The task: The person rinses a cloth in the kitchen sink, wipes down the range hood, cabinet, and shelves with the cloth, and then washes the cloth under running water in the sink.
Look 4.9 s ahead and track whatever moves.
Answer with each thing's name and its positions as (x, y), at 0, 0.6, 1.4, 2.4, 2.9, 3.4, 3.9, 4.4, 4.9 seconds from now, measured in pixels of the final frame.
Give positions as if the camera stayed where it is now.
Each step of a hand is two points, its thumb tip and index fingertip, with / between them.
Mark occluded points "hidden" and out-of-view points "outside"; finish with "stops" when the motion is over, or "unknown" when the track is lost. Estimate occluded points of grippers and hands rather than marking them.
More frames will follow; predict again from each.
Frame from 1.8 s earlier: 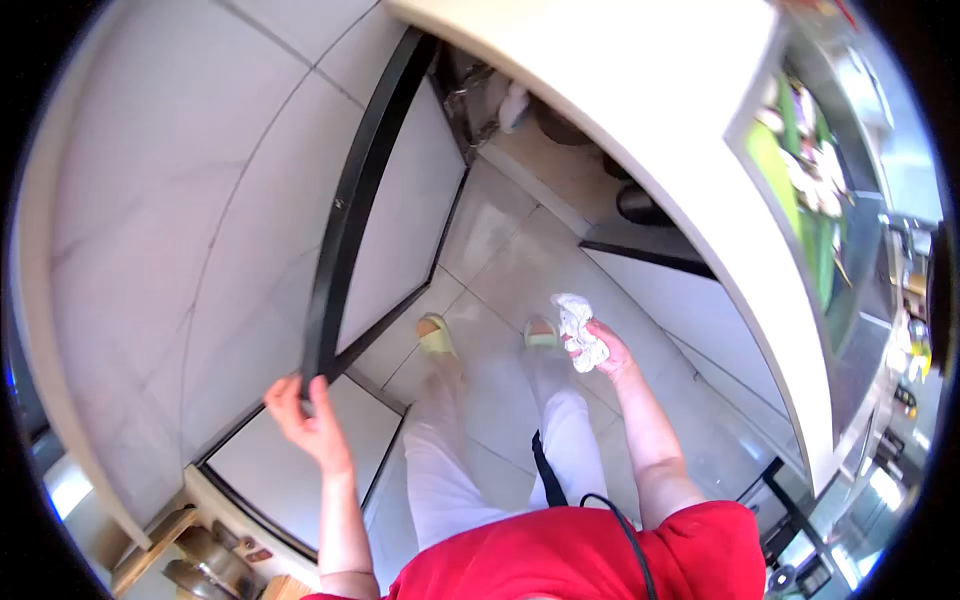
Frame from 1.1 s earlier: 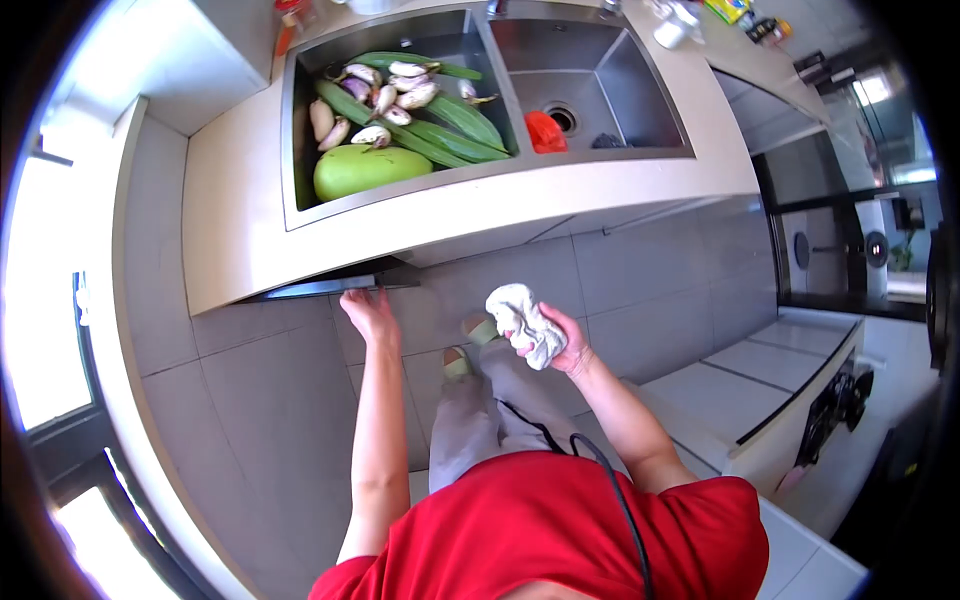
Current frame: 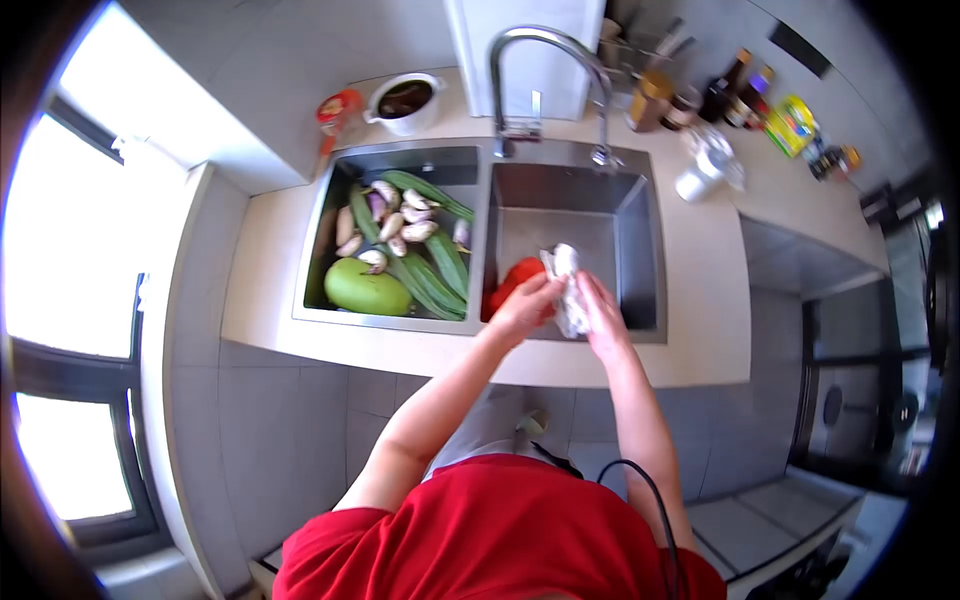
white cloth: (566, 289) (556, 239) (577, 244) (577, 246) (580, 232) (570, 223) (584, 243) (557, 228) (568, 242)
curved chrome faucet spout: (558, 37) (554, 39) (540, 74) stops
left hand: (558, 281)/(564, 283) (538, 218)/(555, 221) (567, 235)/(573, 235) (563, 221)/(568, 228) (574, 232)/(586, 230) (571, 222)/(587, 224) (565, 230)/(564, 230) (546, 231)/(539, 225) (615, 226)/(612, 222)
right hand: (583, 275)/(568, 272) (620, 117)/(595, 116) (556, 141)/(545, 118) (591, 223)/(585, 232) (586, 226)/(587, 216) (572, 231)/(570, 218) (600, 219)/(593, 224) (582, 242)/(577, 226) (599, 221)/(590, 227)

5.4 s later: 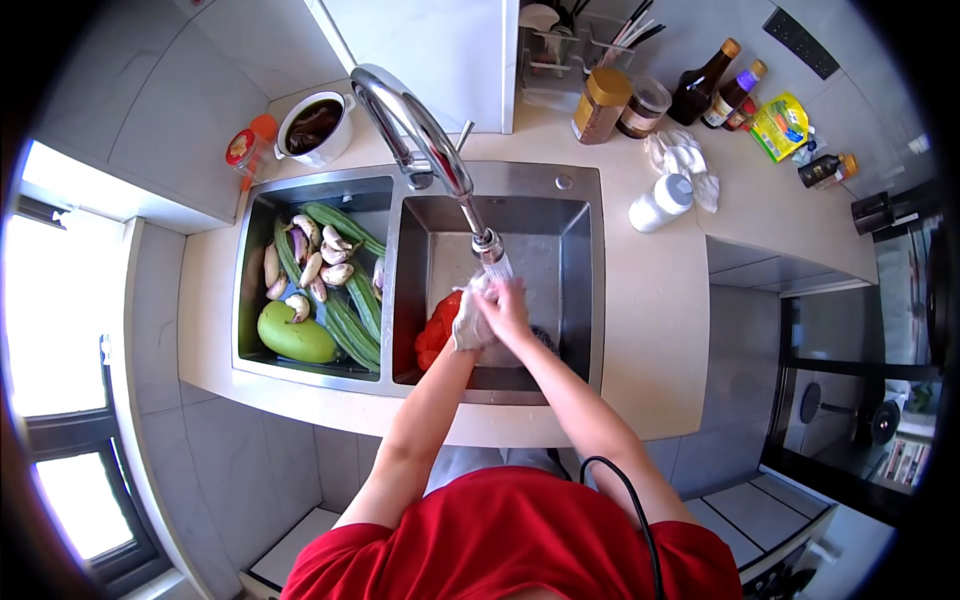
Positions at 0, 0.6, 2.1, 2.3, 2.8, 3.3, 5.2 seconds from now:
white cloth: (474, 315) (477, 308) (505, 297) (491, 281) (508, 285) (499, 304) hidden
left hand: (497, 277)/(509, 281) (492, 275)/(508, 276) (504, 285)/(514, 284) (506, 276)/(514, 276) (492, 300)/(490, 273) (489, 279)/(498, 283) (490, 257)/(494, 250)
right hand: (480, 293)/(494, 288) (493, 285)/(501, 288) (517, 241)/(518, 253) (488, 270)/(496, 270) (532, 250)/(520, 262) (496, 251)/(507, 243) (501, 253)/(502, 240)

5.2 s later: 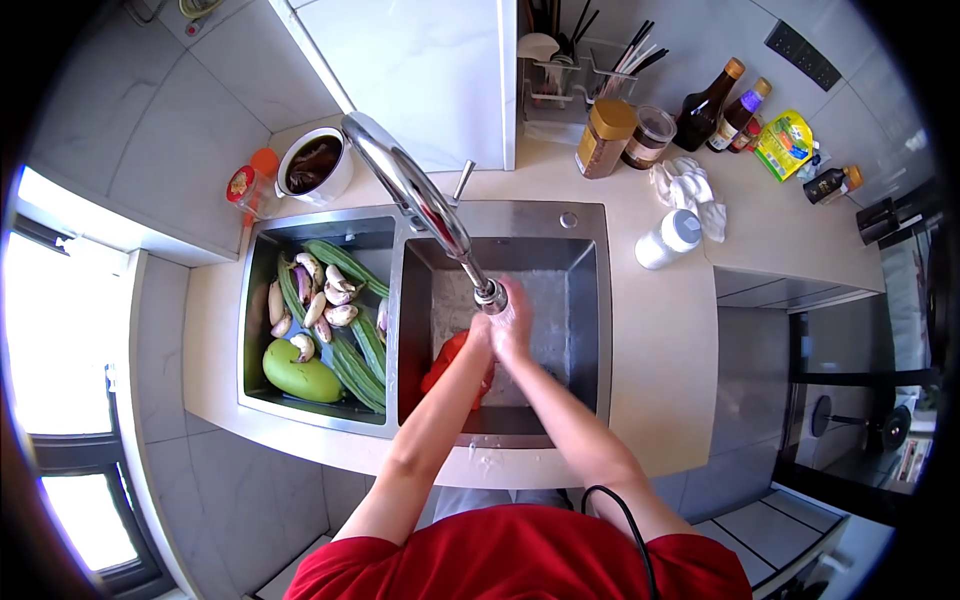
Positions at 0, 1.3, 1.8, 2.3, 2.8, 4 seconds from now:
left hand: (495, 300)/(499, 292) (527, 296)/(538, 292) (517, 292)/(514, 283) (485, 312)/(498, 302) (502, 341)/(503, 328) (484, 325)/(487, 320)
right hand: (506, 296)/(507, 282) (504, 324)/(492, 324) (492, 341)/(498, 330) (542, 304)/(531, 306) (555, 288)/(550, 300) (527, 302)/(524, 301)

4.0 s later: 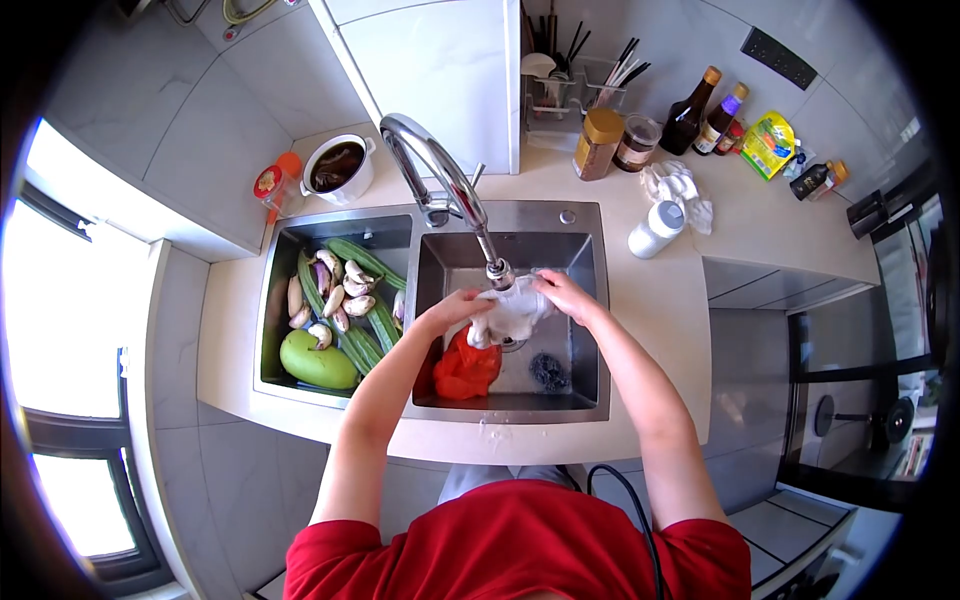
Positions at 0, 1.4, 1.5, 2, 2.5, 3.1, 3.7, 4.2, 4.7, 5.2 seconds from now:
white cloth: (510, 310) (487, 299) (491, 295) (507, 298) (497, 312) (508, 299) (507, 296) (510, 304) stops
left hand: (494, 306)/(496, 304) (466, 282)/(470, 278) (467, 281)/(471, 277) (500, 297)/(503, 301) (495, 280)/(506, 283) (493, 278)/(507, 292) (497, 269)/(506, 271) (494, 287)/(507, 289) (478, 297)/(482, 283) (501, 300)/(512, 293)
right hand: (531, 285)/(529, 286) (529, 278)/(524, 283) (533, 273)/(527, 279) (528, 257)/(522, 262) (515, 309)/(509, 293) (526, 271)/(517, 273) (534, 278)/(529, 276) (520, 281)/(504, 283) (534, 286)/(531, 289) (538, 271)/(537, 275)

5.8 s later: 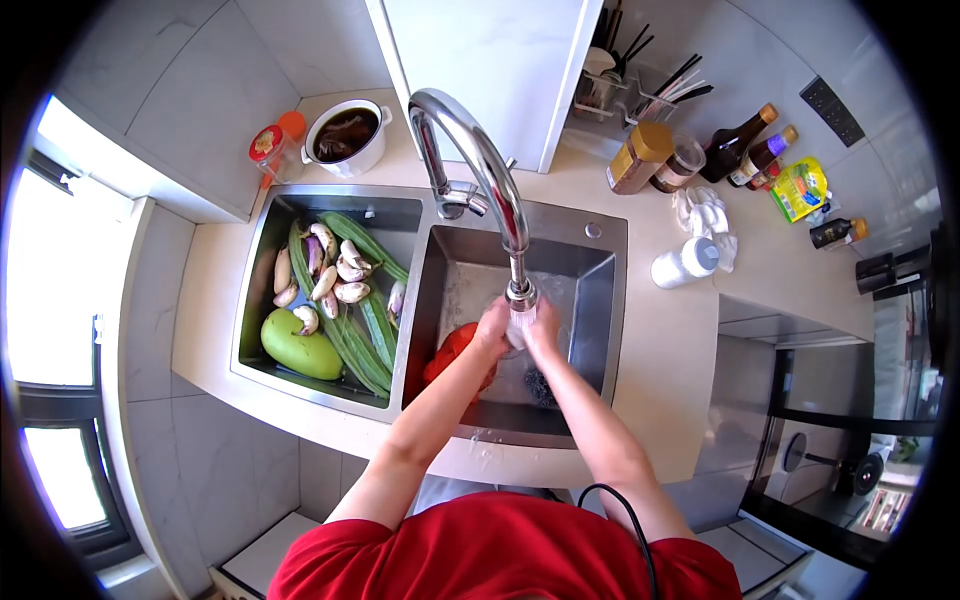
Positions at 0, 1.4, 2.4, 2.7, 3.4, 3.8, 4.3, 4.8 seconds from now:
white cloth: (519, 327) (518, 307) (524, 317) (525, 324) (510, 308) (518, 322) (536, 343) (518, 320)
left hand: (513, 295)/(524, 296) (514, 303)/(523, 300) (517, 291)/(529, 295) (517, 298)/(529, 300) (513, 298)/(520, 302) (496, 311)/(494, 302) (512, 344)/(521, 332) (484, 326)/(484, 305)
right hand: (516, 293)/(523, 299) (502, 304)/(518, 293) (529, 293)/(532, 303) (531, 277)/(536, 284) (504, 300)/(519, 301) (545, 285)/(552, 298) (531, 318)/(525, 312) (538, 319)/(531, 304)

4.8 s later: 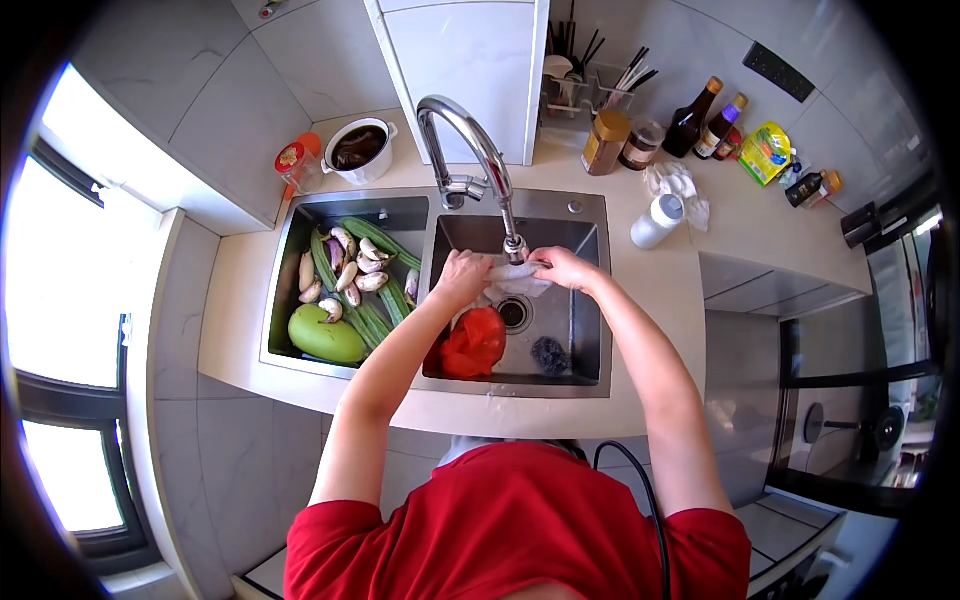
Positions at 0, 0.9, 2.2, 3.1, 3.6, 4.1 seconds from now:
white cloth: (516, 279) (519, 291) (504, 291) (512, 272) (497, 282) (513, 302)
left hand: (488, 287)/(487, 270) (505, 298)/(521, 275) (497, 269)/(506, 272) (497, 257)/(516, 254) (480, 258)/(502, 259) (496, 268)/(522, 276)
right hand: (533, 276)/(526, 266) (528, 273)/(524, 267) (496, 397)/(485, 375) (529, 230)/(525, 224) (497, 205)/(499, 199) (510, 293)/(494, 303)

